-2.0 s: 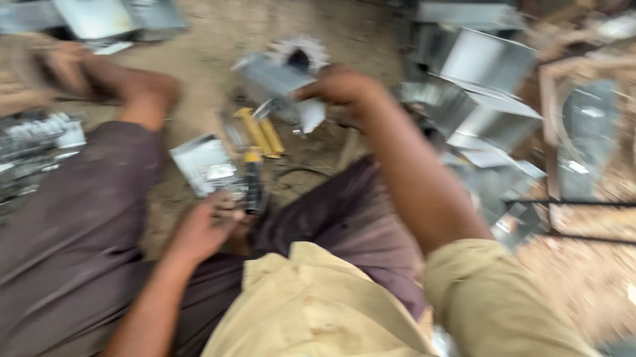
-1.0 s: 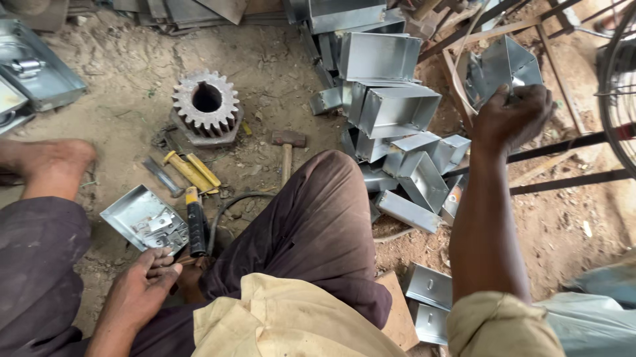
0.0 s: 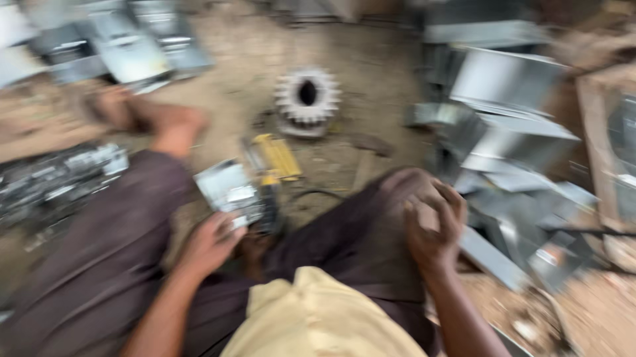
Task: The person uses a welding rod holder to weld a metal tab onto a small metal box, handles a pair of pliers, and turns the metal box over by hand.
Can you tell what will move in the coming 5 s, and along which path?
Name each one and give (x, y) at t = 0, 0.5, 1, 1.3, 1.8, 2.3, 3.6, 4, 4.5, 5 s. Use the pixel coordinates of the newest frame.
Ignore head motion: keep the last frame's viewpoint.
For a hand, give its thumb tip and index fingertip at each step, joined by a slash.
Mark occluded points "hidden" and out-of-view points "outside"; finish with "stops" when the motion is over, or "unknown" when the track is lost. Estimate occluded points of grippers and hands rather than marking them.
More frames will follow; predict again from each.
small galvanized metal box with ring latch: hidden outside (5, 21) outside (199, 151) (279, 90) (309, 99) (309, 89) stops
yellow and black welding rod holder: (268, 201) (268, 201) (268, 201) (268, 201) (268, 201) (268, 201) (388, 142) (363, 121) (352, 117) (354, 114)
left hand: (242, 232)/(238, 219) (64, 90)/(19, 54) outside (8, 100)/outside (216, 223)/(196, 203) (292, 138)/(276, 129) (323, 140)/(312, 140) (324, 130)/(315, 126) stops
right hand: (413, 206)/(424, 198) (395, 200)/(403, 200) (389, 195)/(397, 195) (383, 197)/(392, 193) (295, 164)/(257, 167) (315, 125)/(295, 135) (379, 166)/(394, 138) (339, 159)/(386, 109) (332, 156)/(370, 104) (330, 149)/(368, 105)

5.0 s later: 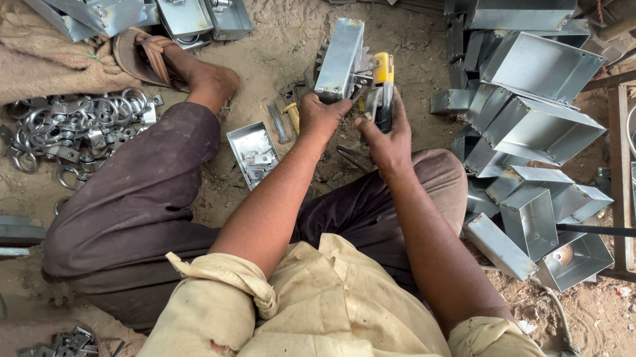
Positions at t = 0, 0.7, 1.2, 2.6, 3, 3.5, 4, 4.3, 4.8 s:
right hand: (355, 124)/(397, 84) (356, 132)/(394, 79) (367, 117)/(393, 88) (365, 118)/(393, 87) (356, 134)/(393, 80) (354, 131)/(392, 78) (353, 128)/(386, 81) (354, 130)/(392, 80) (359, 126)/(388, 85)

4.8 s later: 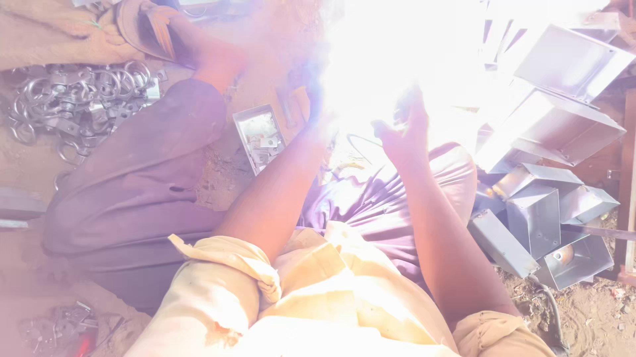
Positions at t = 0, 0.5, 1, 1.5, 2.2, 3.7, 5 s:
small galvanized metal box with ring latch: (353, 42) (347, 46) (351, 49) (351, 51) (351, 50) (295, 70) (296, 66)
yellow and black welding rod holder: (403, 71) (412, 64) (394, 65) (394, 65) (394, 70) (338, 73) (322, 72)
left hand: (365, 86)/(353, 81) (363, 2)/(354, 10) outside (359, 3)/outside outside/(345, 3) (253, 50)/(273, 53) (253, 49)/(272, 52)
right hand: (374, 117)/(407, 75) (383, 103)/(439, 58) (368, 108)/(416, 55) (368, 109)/(415, 55) (367, 113)/(415, 61) (314, 119)/(361, 64) (300, 116)/(337, 62)

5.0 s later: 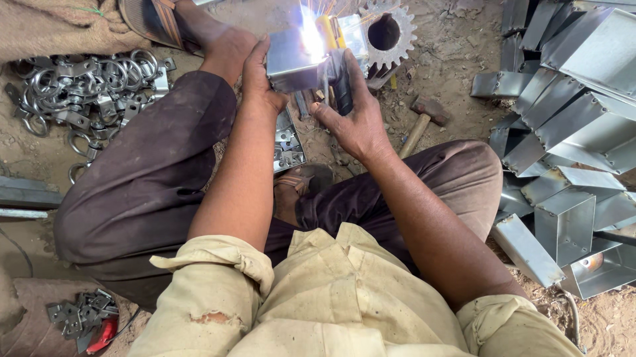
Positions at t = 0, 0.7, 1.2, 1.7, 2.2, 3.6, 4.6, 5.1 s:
small galvanized metal box with ring latch: (310, 54) (310, 46) (308, 43) (307, 42) (356, 44) (387, 29) stops
yellow and black welding rod holder: (338, 61) (349, 38) (347, 36) (345, 36) (489, 122) (472, 135) (474, 129) (470, 118)
small metal tab with hole: hidden hidden hidden hidden hidden hidden (332, 114) (408, 71)
left hand: (265, 36)/(284, 39) (269, 16)/(284, 22) (270, 14)/(284, 17) (269, 11)/(286, 14) (317, 12)/(319, 11) (280, 142)/(284, 138) (325, 111)/(321, 113) (409, 80)/(405, 73)
right hand: (314, 108)/(353, 50) (330, 96)/(368, 26) (329, 95)/(364, 23) (327, 94)/(364, 26) (446, 160)/(507, 118) (444, 172)/(484, 128) (445, 166)/(485, 121) (442, 154)/(483, 111)

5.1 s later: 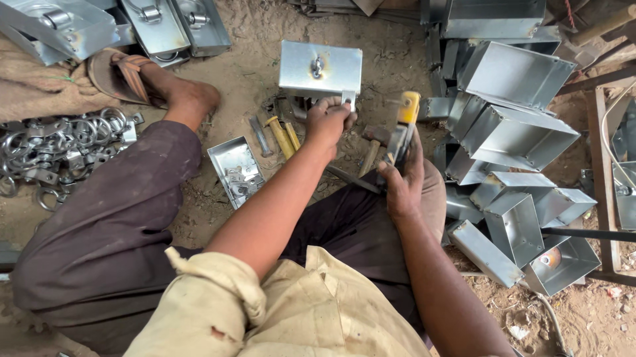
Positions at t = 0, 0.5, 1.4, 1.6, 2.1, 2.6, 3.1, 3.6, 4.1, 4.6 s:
yellow and black welding rod holder: (401, 133) (379, 107) (379, 108) (377, 103) (378, 102) (374, 99) (372, 100) (372, 99) (366, 101) (359, 104)
left hand: (350, 107)/(346, 101) (349, 103)/(343, 99) (341, 102)/(337, 95) (344, 101)/(335, 97) (341, 98)/(333, 94) (350, 94)/(336, 95) (351, 95)/(337, 98) (352, 94)/(338, 96) (351, 92)/(339, 93) (341, 116)/(343, 122)
right hand: (382, 166)/(412, 126) (356, 137)/(392, 102) (357, 138)/(385, 100) (354, 138)/(387, 98) (357, 137)/(381, 99) (353, 132)/(386, 95) (352, 133)/(383, 95) (352, 133)/(383, 95) (352, 132)/(383, 94) (344, 142)/(374, 96)

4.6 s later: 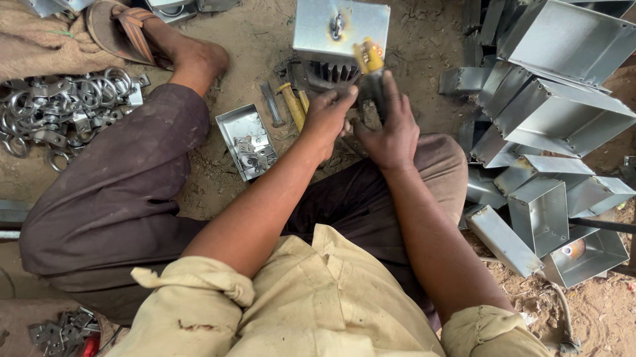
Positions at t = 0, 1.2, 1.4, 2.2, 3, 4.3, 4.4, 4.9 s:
yellow and black welding rod holder: (375, 79) (364, 80) (363, 80) (408, 79) (375, 77) (369, 79) (369, 77) (412, 56)
small metal tab with hole: hidden hidden hidden (305, 147) (269, 178) stops
left hand: (354, 93)/(355, 99) (353, 103)/(359, 103) (355, 102)/(360, 108) (312, 124)/(313, 117) (280, 187)/(277, 163) (283, 183)/(281, 164) (285, 183)/(282, 163) (283, 186)/(281, 168)
right hand: (356, 122)/(393, 71) (361, 117)/(378, 72) (359, 121)/(379, 72) (385, 118)/(407, 79) (354, 120)/(392, 67) (351, 112)/(375, 57) (351, 109)/(372, 57) (389, 103)/(412, 60)

